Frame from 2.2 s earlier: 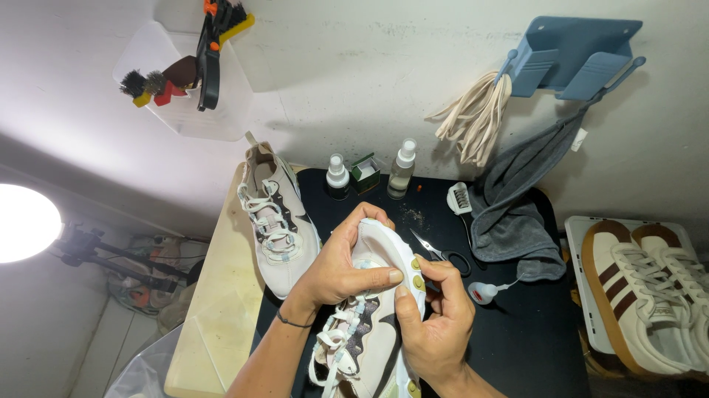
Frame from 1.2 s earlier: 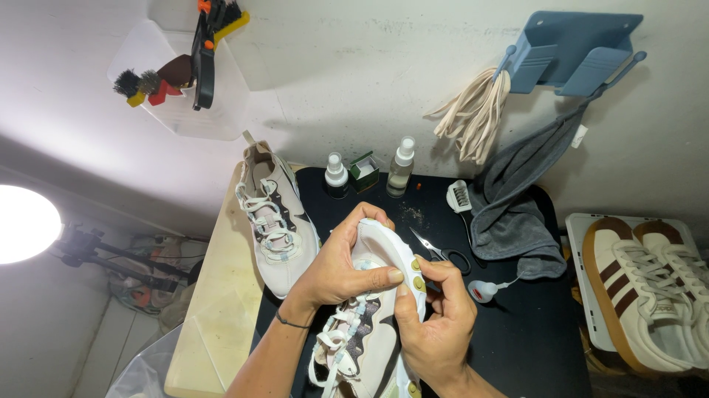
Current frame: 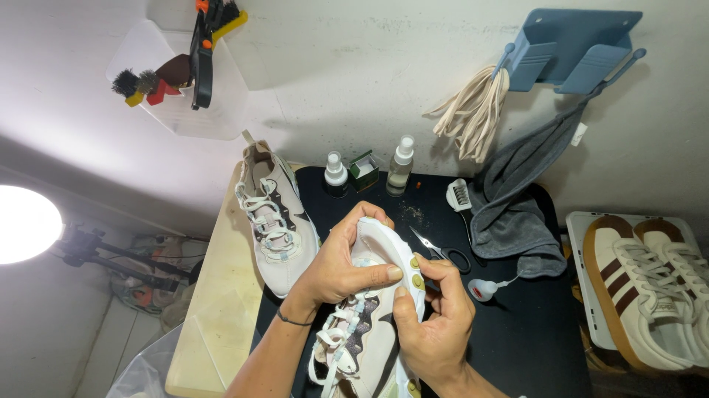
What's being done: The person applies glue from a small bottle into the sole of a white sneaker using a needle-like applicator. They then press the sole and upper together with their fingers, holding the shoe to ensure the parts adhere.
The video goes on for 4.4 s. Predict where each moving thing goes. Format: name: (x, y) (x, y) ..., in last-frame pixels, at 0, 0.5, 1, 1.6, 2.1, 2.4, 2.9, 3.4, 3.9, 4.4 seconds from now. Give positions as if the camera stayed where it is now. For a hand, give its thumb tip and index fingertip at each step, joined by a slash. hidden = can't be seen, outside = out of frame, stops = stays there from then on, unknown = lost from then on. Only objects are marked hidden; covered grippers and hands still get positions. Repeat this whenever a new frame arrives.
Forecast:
left hand: (401, 273)/(386, 230) (401, 274)/(386, 231) (399, 274)/(387, 231) (397, 274)/(385, 230) (399, 275)/(387, 230) (399, 276)/(385, 230) (399, 274)/(387, 231) (384, 261)/(383, 228) (389, 262)/(380, 231) (396, 284)/(391, 222)
right hand: (403, 291)/(415, 265) (404, 288)/(415, 265) (399, 291)/(415, 267) (397, 297)/(414, 264) (402, 288)/(415, 267) (402, 288)/(415, 267) (401, 288)/(415, 266) (418, 271)/(397, 268) (407, 279)/(390, 260) (416, 281)/(399, 252)

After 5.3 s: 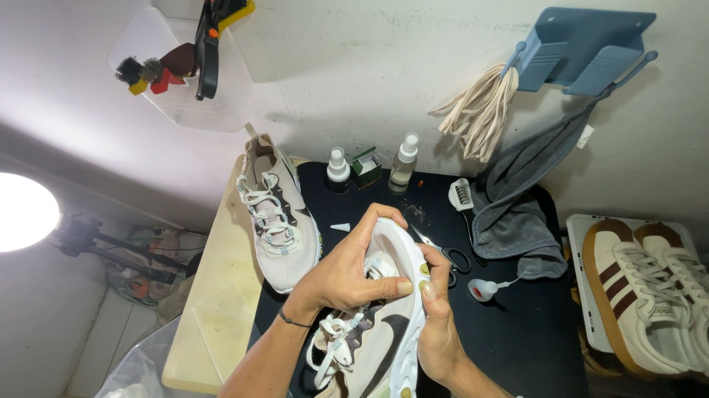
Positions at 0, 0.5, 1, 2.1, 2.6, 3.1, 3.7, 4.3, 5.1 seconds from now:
white sneaker with black swoosh: (377, 327) (375, 330) (374, 329) (370, 332) (370, 332) (370, 333) (381, 323) (404, 312) (408, 314)
left hand: (412, 287)/(405, 231) (408, 304)/(404, 229) (408, 303)/(404, 233) (407, 291)/(402, 238) (408, 285)/(400, 238) (405, 283)/(401, 239) (384, 248)/(396, 211) (391, 263)/(383, 251) (419, 278)/(397, 287)
right hand: (427, 285)/(411, 254) (427, 291)/(410, 256) (427, 288)/(410, 258) (425, 292)/(408, 260) (425, 292)/(407, 259) (425, 294)/(407, 261) (436, 270)/(409, 249) (457, 255)/(427, 236) (463, 264)/(434, 239)

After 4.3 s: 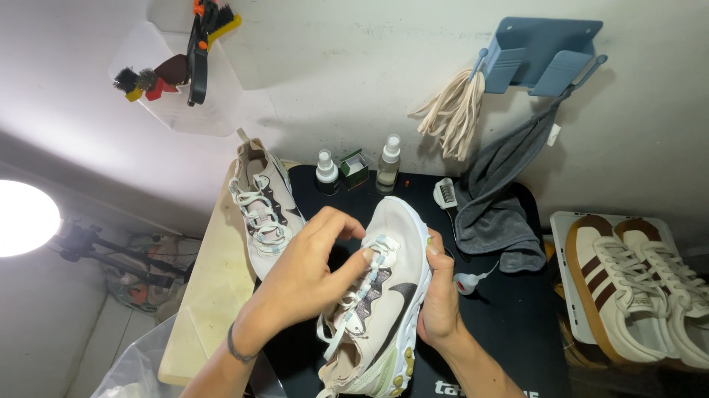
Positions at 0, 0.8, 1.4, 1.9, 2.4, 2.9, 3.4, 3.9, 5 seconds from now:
left hand: (367, 253)/(361, 243) (394, 267)/(374, 276) (380, 269)/(370, 277) (394, 263)/(371, 280) (404, 274)/(374, 290) (398, 267)/(366, 281) (387, 243)/(362, 259) (379, 237)/(355, 256) (401, 256)/(367, 256)
right hand: (433, 246)/(406, 230) (438, 255)/(412, 233) (435, 263)/(412, 236) (429, 272)/(414, 239) (439, 268)/(416, 234) (434, 257)/(406, 230) (414, 251)/(387, 226) (407, 248)/(388, 223) (424, 248)/(401, 218)

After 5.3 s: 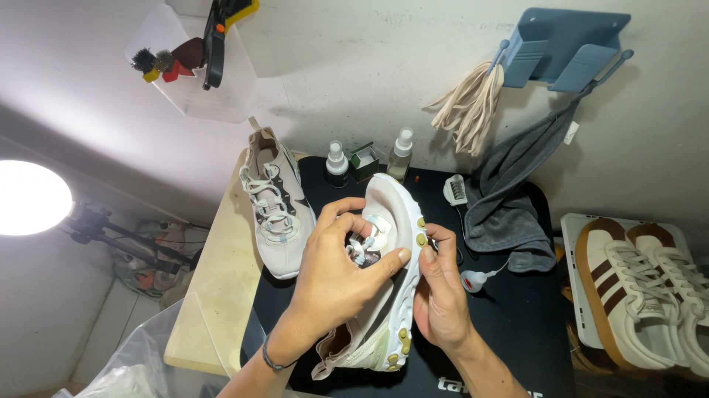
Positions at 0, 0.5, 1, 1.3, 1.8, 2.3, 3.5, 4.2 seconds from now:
left hand: (403, 253)/(370, 244) (395, 250)/(368, 242) (399, 250)/(368, 242) (398, 246)/(368, 242) (397, 245)/(367, 242) (397, 245)/(369, 243) (393, 228)/(350, 196) (402, 265)/(355, 173)
right hand: (426, 249)/(421, 232) (421, 252)/(420, 238) (418, 257)/(422, 243) (417, 258)/(421, 243) (416, 258)/(419, 244) (416, 261)/(420, 246) (415, 259)/(412, 242) (417, 258)/(414, 242)

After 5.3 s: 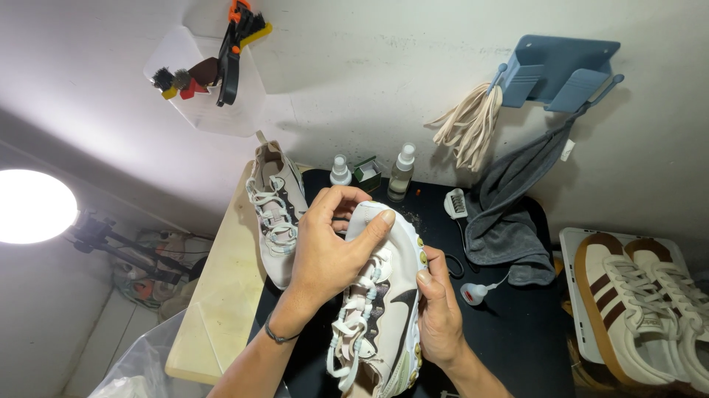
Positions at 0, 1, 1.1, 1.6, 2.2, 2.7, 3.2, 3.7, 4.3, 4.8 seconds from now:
white sneaker with black swoosh: (383, 303) (385, 295) (378, 294) (369, 294) (368, 294) (368, 293) (369, 294) (381, 290) (381, 291) (375, 299)
left hand: (389, 216)/(372, 204) (388, 202)/(393, 205) (385, 200)/(393, 203) (380, 199)/(393, 199) (397, 275)/(373, 191) (383, 265)/(370, 192) (380, 265)/(370, 193) (367, 253)/(358, 207) (392, 268)/(355, 202) (407, 261)/(396, 187)
right hand: (422, 271)/(406, 254) (427, 251)/(406, 246) (421, 254)/(404, 254) (410, 261)/(391, 230) (423, 259)/(403, 227) (413, 273)/(401, 232) (414, 272)/(401, 233) (416, 256)/(397, 230) (413, 259)/(403, 232) (400, 280)/(400, 239)

